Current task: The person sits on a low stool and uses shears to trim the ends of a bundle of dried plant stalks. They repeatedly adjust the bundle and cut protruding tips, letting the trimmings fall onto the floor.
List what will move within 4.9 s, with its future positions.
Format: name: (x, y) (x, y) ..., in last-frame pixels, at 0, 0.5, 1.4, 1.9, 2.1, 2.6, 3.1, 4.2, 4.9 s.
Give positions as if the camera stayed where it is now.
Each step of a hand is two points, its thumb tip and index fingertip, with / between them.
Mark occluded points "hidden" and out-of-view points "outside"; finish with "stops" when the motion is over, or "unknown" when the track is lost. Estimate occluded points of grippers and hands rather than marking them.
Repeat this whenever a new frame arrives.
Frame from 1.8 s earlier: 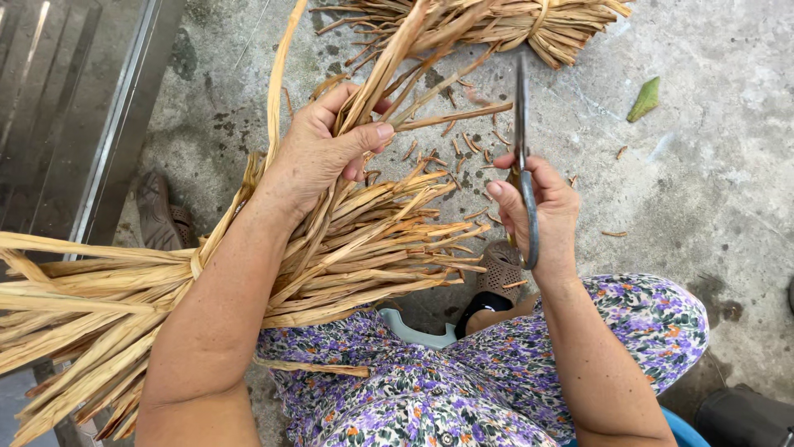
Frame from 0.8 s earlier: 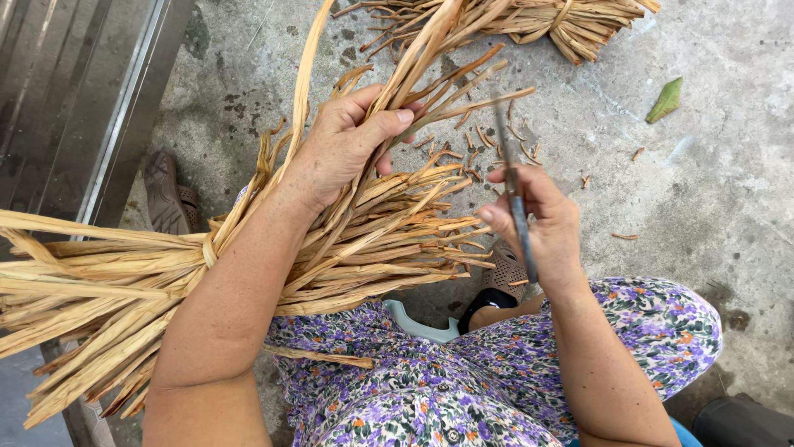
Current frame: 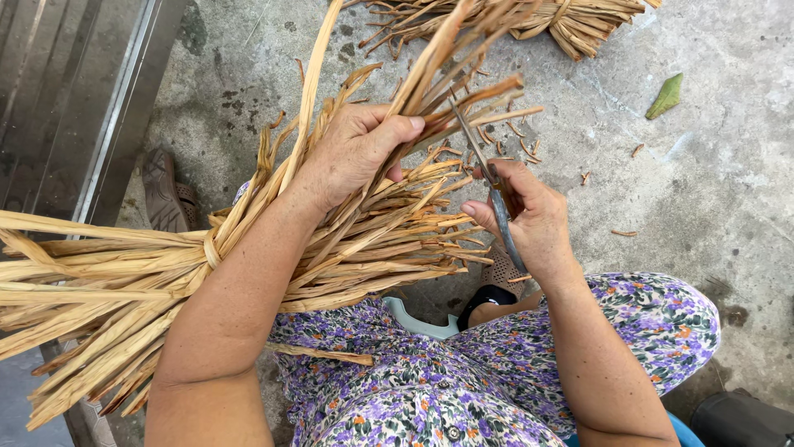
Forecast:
metal shears: (491, 183) (511, 178) (535, 162) (565, 155) (569, 150) (582, 154) (565, 160) (552, 182) (501, 199)
left hand: (416, 124)/(414, 150) (410, 113)/(430, 125) (421, 126)/(443, 131) (426, 146)/(435, 144) (428, 153)/(433, 150) (433, 159)/(430, 165) (442, 164)/(440, 157) (422, 147)/(427, 125) (375, 110)/(386, 84)
right hand: (463, 208)/(487, 171) (480, 202)/(495, 171) (500, 184)/(513, 155) (524, 176)/(539, 159) (533, 176)/(549, 145) (543, 186)/(559, 158) (527, 192)/(545, 163) (506, 201)/(537, 162) (485, 227)/(501, 191)

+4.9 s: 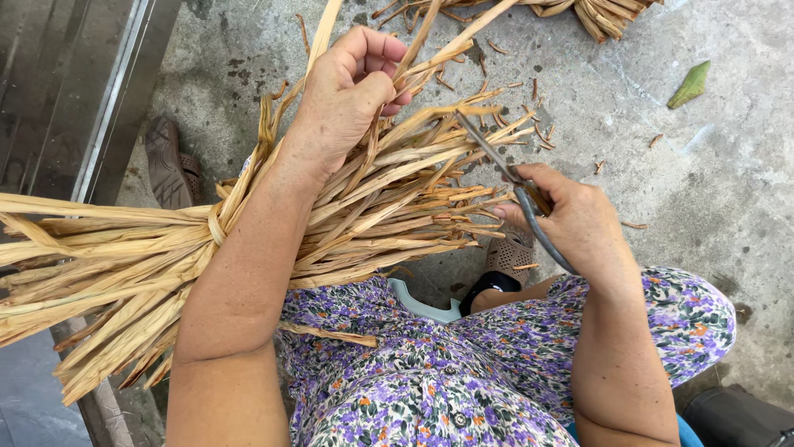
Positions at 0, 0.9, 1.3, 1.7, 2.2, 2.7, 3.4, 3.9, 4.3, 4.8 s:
metal shears: (516, 184) (505, 193) (505, 193) (518, 191) (464, 201) (449, 249) (454, 233) (488, 182) (479, 166) (477, 168)
left hand: (390, 83)/(403, 55) (410, 133)/(394, 114) (421, 139)/(404, 107) (429, 136)/(408, 106) (415, 133)/(421, 131) (395, 188)/(346, 153) (397, 122)/(408, 89) (386, 97)/(403, 90) (394, 102)/(408, 93) (397, 105)/(407, 86)
right hand: (498, 212)/(517, 176) (489, 225)/(505, 188) (487, 223)/(498, 184) (497, 217)/(504, 188) (454, 226)/(465, 194) (442, 267)/(453, 243) (443, 258)/(451, 224) (471, 220)/(488, 168) (459, 201)/(484, 156) (458, 202)/(481, 156)

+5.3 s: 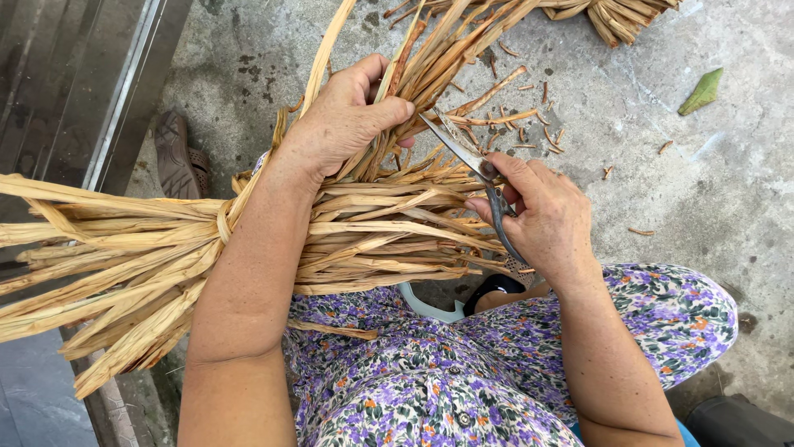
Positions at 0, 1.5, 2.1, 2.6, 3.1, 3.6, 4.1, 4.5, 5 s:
metal shears: (485, 173) (459, 174) (480, 184) (490, 191) (500, 176) (487, 180) (479, 179) (485, 178) (486, 176)
left hand: (413, 106)/(419, 81) (397, 86)/(407, 86) (398, 80)/(401, 85) (405, 84)/(391, 60) (414, 97)/(402, 64) (407, 84)/(395, 55) (426, 103)/(409, 69) (415, 82)/(416, 73) (414, 81)/(425, 81)
right hand: (467, 206)/(488, 161) (447, 206)/(463, 164) (452, 203)/(468, 172) (463, 222)/(476, 187) (467, 205)/(483, 172) (462, 210)/(473, 180) (451, 209)/(466, 173) (457, 206)/(471, 178) (458, 199)/(475, 166)

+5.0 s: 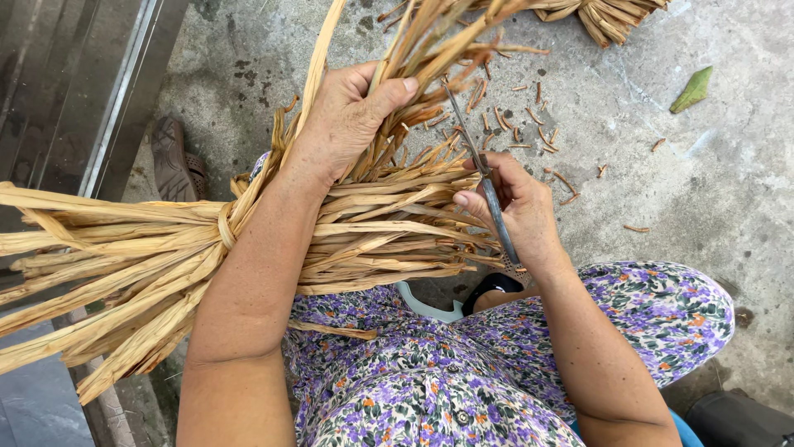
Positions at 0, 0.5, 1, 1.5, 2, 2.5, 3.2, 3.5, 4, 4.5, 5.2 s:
metal shears: (483, 175) (480, 175) (479, 166) (479, 168) (476, 165) (473, 171) (536, 149) (519, 155) (551, 142) (591, 139) (557, 136)
left hand: (411, 82)/(421, 82) (414, 85)/(421, 75) (419, 99)/(419, 72) (418, 95)/(417, 68) (414, 95)/(422, 81) (413, 95)/(423, 85) (413, 95)/(410, 77) (410, 88)/(409, 76) (421, 106)/(421, 89) (427, 119)/(423, 99) (409, 111)/(419, 113)
right hand: (455, 199)/(472, 166) (455, 198)/(477, 164) (450, 192)/(469, 150) (449, 190)/(465, 154) (448, 187)/(463, 153) (446, 194)/(460, 163) (497, 168)/(514, 145) (487, 170)/(498, 152) (512, 155)/(523, 143) (550, 154)/(563, 141) (530, 158)/(531, 125)

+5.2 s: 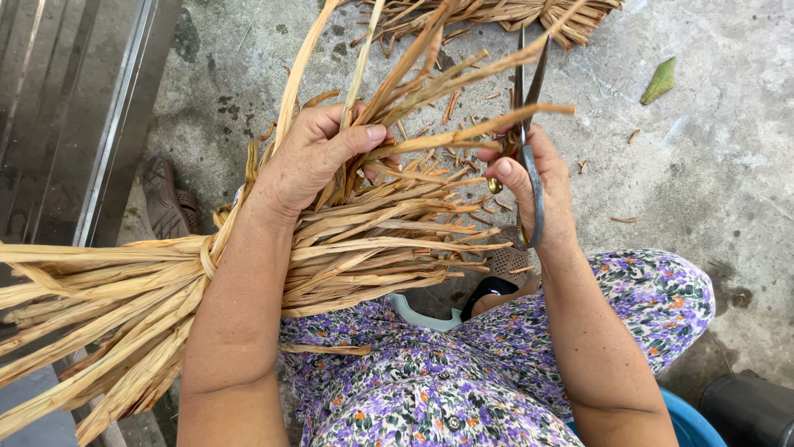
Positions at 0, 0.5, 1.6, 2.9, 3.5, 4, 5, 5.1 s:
metal shears: (522, 139) (533, 146) (561, 136) (495, 168) (527, 140) (581, 128) (435, 275) (435, 274)
tied bundle of dried stalks: (210, 257) (210, 256) (215, 261) (217, 263) (217, 265) (218, 266) (192, 244) (192, 239)
left hand: (377, 130)/(389, 131) (383, 121)/(389, 90) (412, 131)/(416, 89) (420, 139)/(425, 105) (432, 164)/(446, 126) (433, 184)/(431, 149) (369, 194)/(315, 181) (369, 212)/(326, 187)
right hand: (498, 162)/(499, 131) (497, 172)/(506, 146) (517, 162)/(541, 119) (475, 198)/(490, 156) (498, 169)/(513, 136) (534, 148)/(564, 122) (441, 283)/(432, 251) (446, 284)/(431, 251)

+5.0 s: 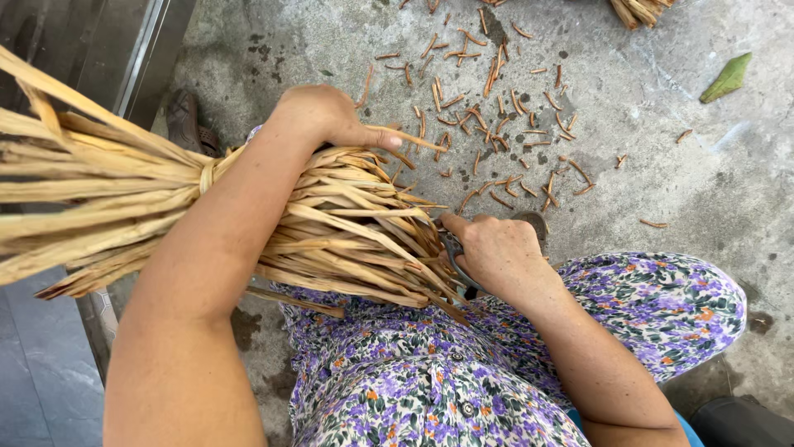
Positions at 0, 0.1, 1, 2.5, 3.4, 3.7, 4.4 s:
metal shears: (450, 246) (450, 245) (455, 247) (524, 153) (480, 152) (488, 153) (486, 163)
tied bundle of dried stalks: (211, 178) (211, 172) (229, 166) (224, 178) stops
left hand: (396, 153)/(341, 132) (392, 172)/(351, 141) (390, 195)/(385, 175) (422, 70)/(435, 58) (415, 75)/(429, 49) (409, 80)/(428, 42) (422, 81)/(431, 48)
right hand: (455, 255)/(451, 221) (460, 257)/(450, 221) (467, 253)/(452, 223) (489, 178)/(508, 146) (458, 185)/(485, 143) (461, 179)/(482, 147) (458, 186)/(475, 154)

